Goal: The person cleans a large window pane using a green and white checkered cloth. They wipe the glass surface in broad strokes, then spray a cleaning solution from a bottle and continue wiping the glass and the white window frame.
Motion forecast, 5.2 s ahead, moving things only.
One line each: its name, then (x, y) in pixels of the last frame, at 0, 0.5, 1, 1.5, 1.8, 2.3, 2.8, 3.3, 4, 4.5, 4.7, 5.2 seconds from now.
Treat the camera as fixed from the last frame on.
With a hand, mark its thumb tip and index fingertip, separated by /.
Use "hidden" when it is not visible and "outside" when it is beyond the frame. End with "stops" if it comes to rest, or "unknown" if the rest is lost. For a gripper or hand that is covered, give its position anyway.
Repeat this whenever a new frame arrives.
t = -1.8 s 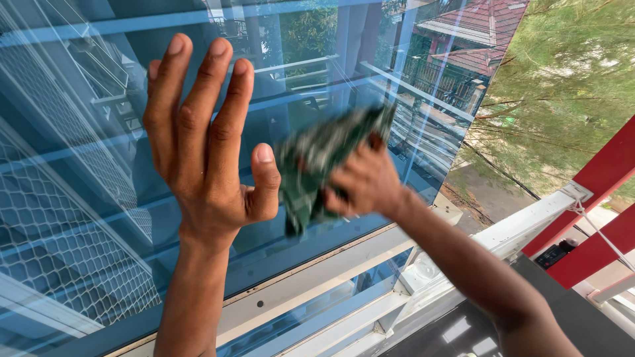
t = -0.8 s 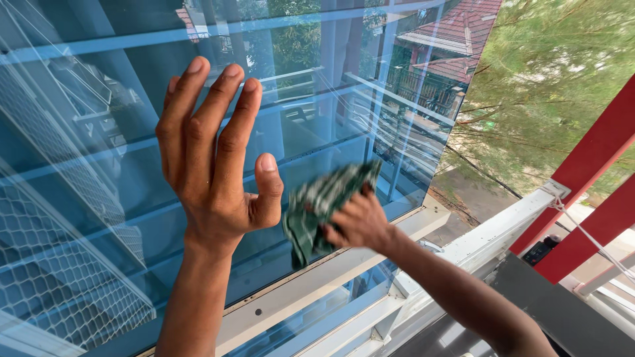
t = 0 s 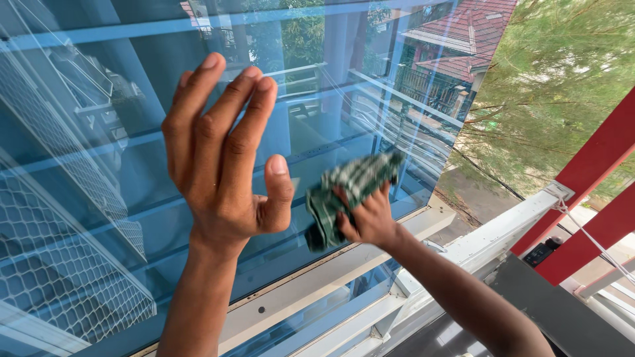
green and white checkered cloth: (349, 193) (369, 143) (389, 94) (382, 208) (398, 148) (410, 44) (396, 201) (419, 35) (398, 196) (435, 32) (431, 31) (413, 197)
left hand: (274, 150)/(269, 82) (270, 148)/(265, 79) (266, 148)/(259, 79) (268, 153)/(266, 89) (273, 154)/(277, 91) (271, 152)/(276, 91) (277, 155)/(280, 91) (275, 152)/(279, 89) (283, 155)/(287, 97) (280, 152)/(280, 93) (280, 154)/(281, 91) (289, 160)/(292, 100)
right hand: (338, 215)/(335, 184) (355, 176)/(352, 133) (370, 123)/(390, 69) (370, 226)/(377, 197) (376, 170)/(396, 124) (391, 79)/(419, 21) (381, 218)/(385, 189) (429, 41)/outside (382, 211)/(395, 179) (454, 32)/outside (451, 33)/outside (397, 204)/(424, 176)

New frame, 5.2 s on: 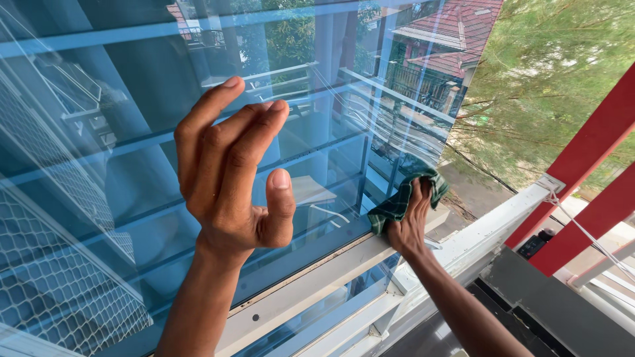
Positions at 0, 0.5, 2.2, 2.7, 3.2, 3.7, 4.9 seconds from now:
green and white checkered cloth: (407, 196) (456, 98) (471, 49) (427, 199) (478, 89) (457, 61) (380, 76)
left hand: (281, 165)/(282, 104) (279, 166)/(280, 104) (295, 154)/(304, 102) (301, 157)/(310, 109) (267, 152)/(275, 101) (266, 145)/(275, 101) (207, 161)/(135, 82)
right hand: (392, 204)/(417, 175) (425, 118)/(439, 97) (508, 20)/(517, 11) (415, 209)/(409, 203) (460, 106)/(468, 90) (421, 112)/(440, 39) (367, 75)/outside

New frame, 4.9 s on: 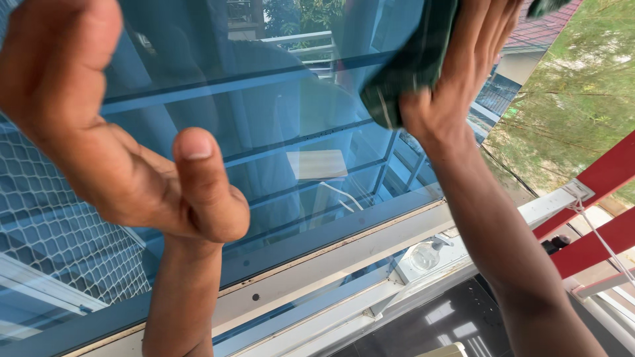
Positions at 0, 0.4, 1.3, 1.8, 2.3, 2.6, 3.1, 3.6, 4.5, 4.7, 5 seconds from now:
green and white checkered cloth: (422, 60) (307, 70) (194, 66) (322, 106) (325, 107) (392, 51) (453, 56) (497, 78) (476, 107) (417, 145) (404, 105)
left hand: (206, 141)/(116, 32) (173, 140)/outside (125, 131)/(25, 5) (197, 138)/(154, 35) (214, 132)/(181, 36) (215, 134)/(176, 35) (224, 134)/(195, 42) (245, 120)/(229, 39) (147, 159)/(136, 35) (110, 168)/(85, 26) (151, 156)/(144, 37)
right hand: (407, 57)/outside (303, 71)/outside (216, 146)/(161, 112) (309, 147)/(280, 107) (314, 148)/(283, 112) (371, 76)/(390, 4) (416, 103)/(438, 28) (460, 120)/(496, 63) (429, 139)/(455, 98) (382, 167)/(379, 138) (343, 156)/(346, 112)

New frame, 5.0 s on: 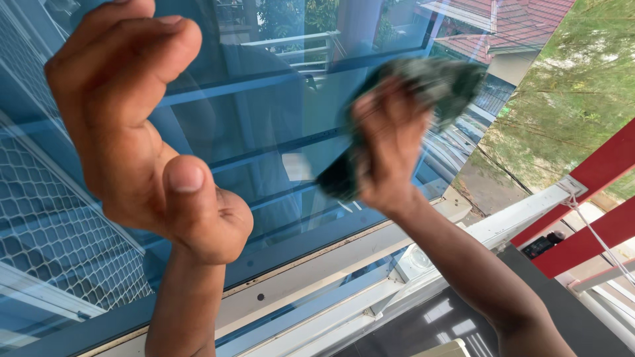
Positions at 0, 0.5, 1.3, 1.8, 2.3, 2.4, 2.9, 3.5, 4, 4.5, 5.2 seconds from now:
green and white checkered cloth: (412, 107) (222, 153) (344, 149) (387, 142) (409, 146) (419, 144) (469, 140) (488, 124) (497, 120) (458, 160) (433, 178)
left hand: (190, 160)/(182, 47) (162, 141)/(150, 36) (162, 162)/(137, 67) (219, 159)/(196, 69) (222, 166)/(205, 66) (223, 163)/(208, 63) (259, 152)/(263, 75) (287, 144)/(291, 64) (286, 145)/(292, 77) (290, 137)/(296, 71) (253, 141)/(249, 63)
right hand: (352, 157)/(355, 115) (222, 213)/(194, 193) (311, 188)/(296, 176) (359, 176)/(344, 150) (381, 175)/(379, 140) (392, 170)/(387, 139) (437, 153)/(463, 115) (463, 152)/(490, 104) (475, 144)/(510, 108) (436, 178)/(468, 141) (401, 196)/(430, 155)

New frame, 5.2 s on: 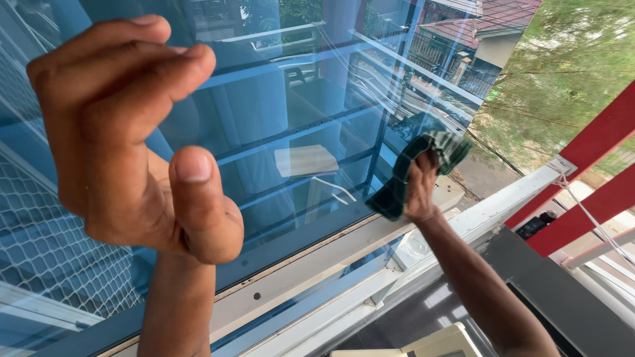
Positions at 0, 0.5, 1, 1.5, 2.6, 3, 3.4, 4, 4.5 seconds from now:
green and white checkered cloth: (417, 169) (395, 169) (349, 185) (298, 198) (249, 232) (226, 272) (222, 286) (280, 235) (345, 200)
left hand: (199, 152)/(191, 67) (173, 145)/(162, 57) (133, 156)/(55, 43) (115, 202)/(20, 131) (120, 213)/(77, 185) (69, 225)/(38, 213) (45, 228)/(29, 225) (77, 173)/(79, 130) (99, 176)/(86, 144)
right hand: (386, 188)/(412, 145) (375, 190)/(377, 159) (339, 207)/(322, 192) (288, 218)/(257, 201) (241, 277)/(220, 258) (243, 288)/(216, 287) (245, 301)/(221, 304) (269, 263)/(253, 255) (314, 241)/(306, 226)

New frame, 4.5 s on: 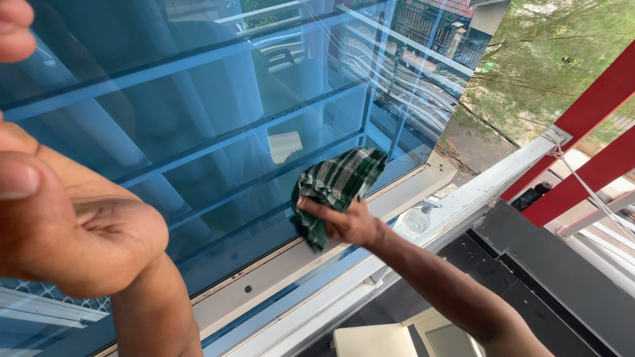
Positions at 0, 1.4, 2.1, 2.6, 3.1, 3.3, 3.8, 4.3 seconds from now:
green and white checkered cloth: (335, 186) (419, 160) (426, 164) (429, 145) (459, 91) (478, 59) (411, 170) (437, 176)
left hand: (52, 174)/(29, 141) (166, 151)/(90, 27) (163, 149)/(102, 33) (174, 141)/(129, 43) (236, 156)/(217, 66) (336, 174)/(336, 109) (437, 222)/(469, 186) (450, 192)/(459, 161)
right hand: (305, 230)/(296, 215) (394, 172)/(393, 167) (413, 167)/(410, 164) (435, 138)/(436, 121) unknown

